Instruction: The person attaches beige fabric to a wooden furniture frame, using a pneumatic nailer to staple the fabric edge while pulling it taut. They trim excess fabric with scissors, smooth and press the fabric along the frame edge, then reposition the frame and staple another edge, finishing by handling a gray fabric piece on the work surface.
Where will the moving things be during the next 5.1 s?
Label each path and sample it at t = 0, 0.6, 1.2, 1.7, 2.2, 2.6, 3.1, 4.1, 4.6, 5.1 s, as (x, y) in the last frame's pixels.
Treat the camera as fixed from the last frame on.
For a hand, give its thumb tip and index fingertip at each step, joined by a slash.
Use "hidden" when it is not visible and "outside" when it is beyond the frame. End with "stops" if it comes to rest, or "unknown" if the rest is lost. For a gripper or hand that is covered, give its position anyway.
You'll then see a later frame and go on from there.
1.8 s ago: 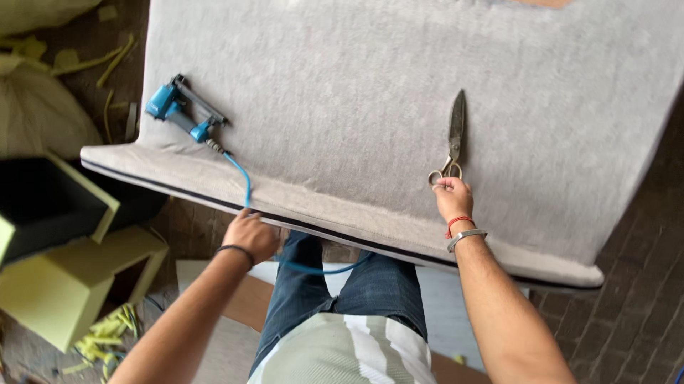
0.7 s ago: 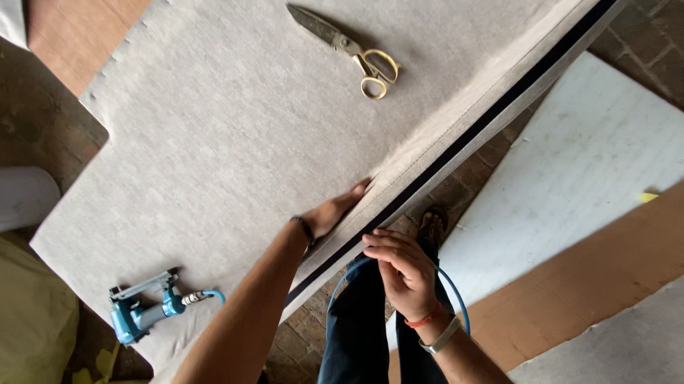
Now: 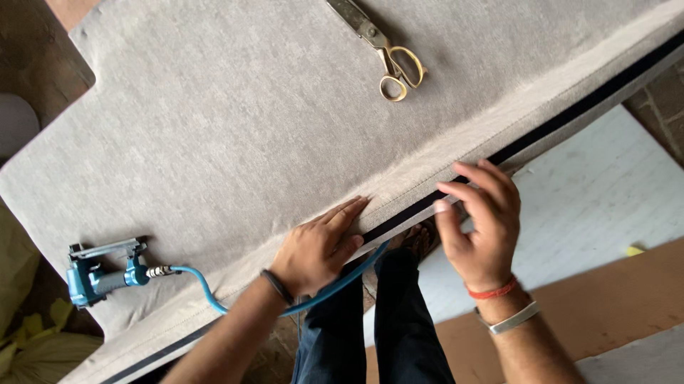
left hand: (362, 239)/(362, 199) (363, 239)/(342, 209) (360, 236)/(341, 209) (348, 243)/(339, 221) (383, 209)/(408, 197) (414, 204)/(432, 184) (388, 248)/(414, 218) (400, 238)/(397, 234) (408, 202)/(420, 185) (450, 183)/(454, 162)
right hand: (444, 203)/(445, 188) (342, 205)/(374, 204) (417, 157)/(441, 163) (339, 212)/(360, 229) (433, 202)/(470, 175) (422, 222)/(475, 206) (408, 225)/(429, 194) (412, 233)/(414, 226) (429, 191)/(433, 179) (505, 137)/(506, 132)

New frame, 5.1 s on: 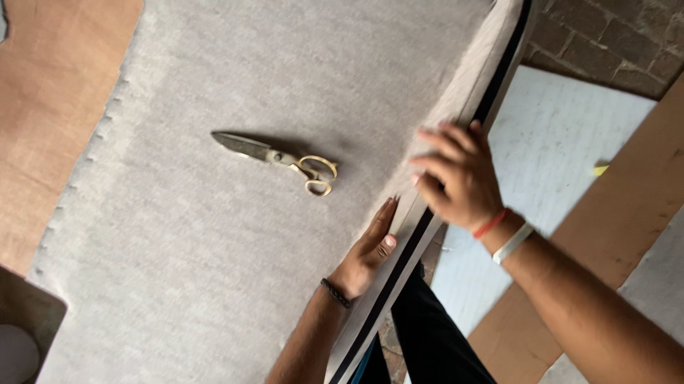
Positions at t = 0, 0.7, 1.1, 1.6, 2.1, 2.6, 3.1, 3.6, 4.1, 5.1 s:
left hand: (390, 237)/(392, 202) (445, 114)/(440, 103) (466, 76)/(457, 74) (503, 45)/(481, 44) (495, 80)/(459, 78) (485, 70)/(484, 61) (488, 67)/(468, 61) (503, 136)/(516, 118) (485, 90)/(480, 67) (461, 79)/(451, 83)
right hand: (415, 170)/(416, 162) (477, 32)/outside (493, 17)/(487, 8) (497, 20)/(481, 22) (494, 79)/(460, 67) (487, 74)/(499, 67) (510, 65)/(505, 65) (458, 93)/(439, 98) (507, 61)/(497, 62) (471, 36)/(463, 38)

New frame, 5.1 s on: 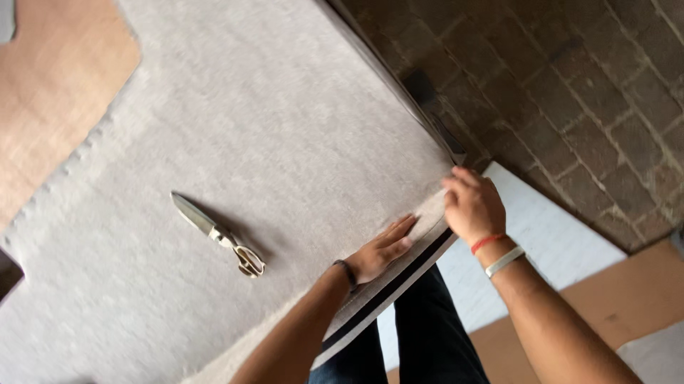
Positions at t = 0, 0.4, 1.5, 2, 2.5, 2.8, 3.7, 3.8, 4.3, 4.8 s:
left hand: (406, 242)/(411, 221) (352, 257)/(356, 244) (229, 324)/(239, 313) (171, 347)/(178, 336) outside outside outside outside outside outside
right hand: (443, 191)/(440, 183) (360, 252)/(363, 237) (235, 326)/(248, 302) (186, 350)/(202, 331) (207, 316)/(217, 306) (133, 365)/(142, 353) outside outside outside/(74, 376) outside

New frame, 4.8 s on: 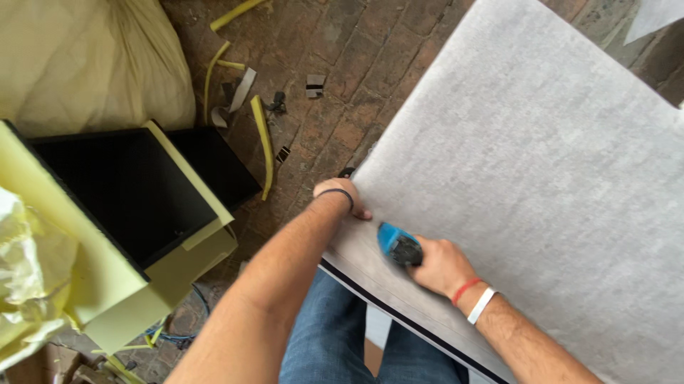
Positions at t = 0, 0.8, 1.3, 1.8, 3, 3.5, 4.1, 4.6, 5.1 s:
blue pneumatic staple gun: (400, 245) (421, 250) (397, 251) (389, 245) (359, 223) (431, 219) (452, 215) (457, 219) (431, 209)
blue air hose: hidden hidden (551, 336) (523, 323) (515, 319) hidden hidden hidden hidden
left hand: (371, 217)/(345, 192) (377, 215)/(348, 184) (377, 218)/(349, 184) (361, 187)/(350, 183) (321, 161)/(323, 157) (355, 189)/(350, 171) (365, 147)/(368, 128) (399, 186)/(395, 139) (311, 186)/(318, 168)
right hand: (412, 262)/(406, 241) (427, 268)/(430, 256) (413, 266)/(412, 252) (399, 260)/(398, 240) (375, 237)/(372, 223) (432, 237)/(437, 221) (452, 236)/(467, 235) (455, 243)/(470, 239) (433, 228)/(441, 217)

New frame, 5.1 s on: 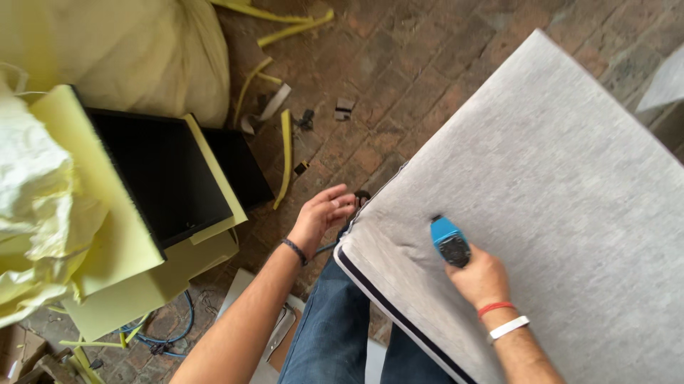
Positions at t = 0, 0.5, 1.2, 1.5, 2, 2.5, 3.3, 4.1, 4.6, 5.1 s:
blue pneumatic staple gun: (450, 241) (582, 299) outside hidden outside outside outside outside outside outside
left hand: (335, 203)/(343, 187) (385, 298)/(389, 266) (460, 353)/(466, 316) (428, 346)/(435, 325) outside outside outside outside outside outside
right hand: (447, 261)/(456, 251) (549, 321)/(562, 319) outside outside unknown

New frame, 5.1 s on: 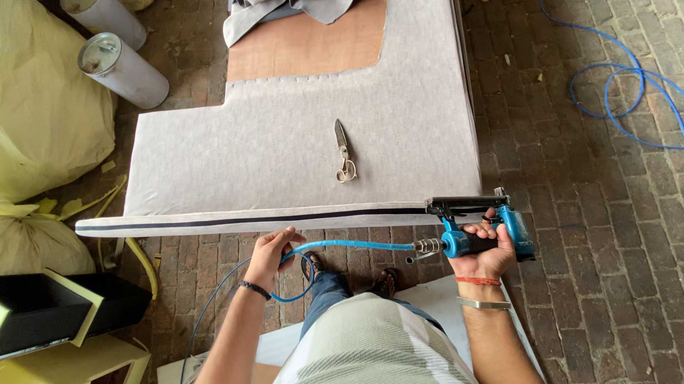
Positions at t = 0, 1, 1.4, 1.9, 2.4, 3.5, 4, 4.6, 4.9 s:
blue pneumatic staple gun: (479, 228) (523, 276) (533, 279) (522, 263) (486, 228) (483, 129) (385, 184) (402, 178) (408, 153)
blue air hose: (331, 243) (374, 249) (380, 251) (373, 251) (344, 263) (357, 252) (379, 308) (406, 242) (436, 217)
left hand: (292, 228)/(302, 241) (332, 230)/(339, 246) (341, 235)/(347, 250) (339, 241)/(345, 252) (311, 237)/(315, 237) (244, 232)/(254, 231) (234, 215)/(246, 215) (243, 215)/(253, 216) (257, 203)/(267, 207)
right hand: (501, 224)/(493, 211) (549, 276)/(542, 263) (559, 279)/(552, 266) (544, 262)/(536, 251) (508, 222)/(498, 215) (476, 152)/(475, 132) (383, 201)/(393, 187) (392, 198)/(407, 194) (397, 169)/(408, 161)

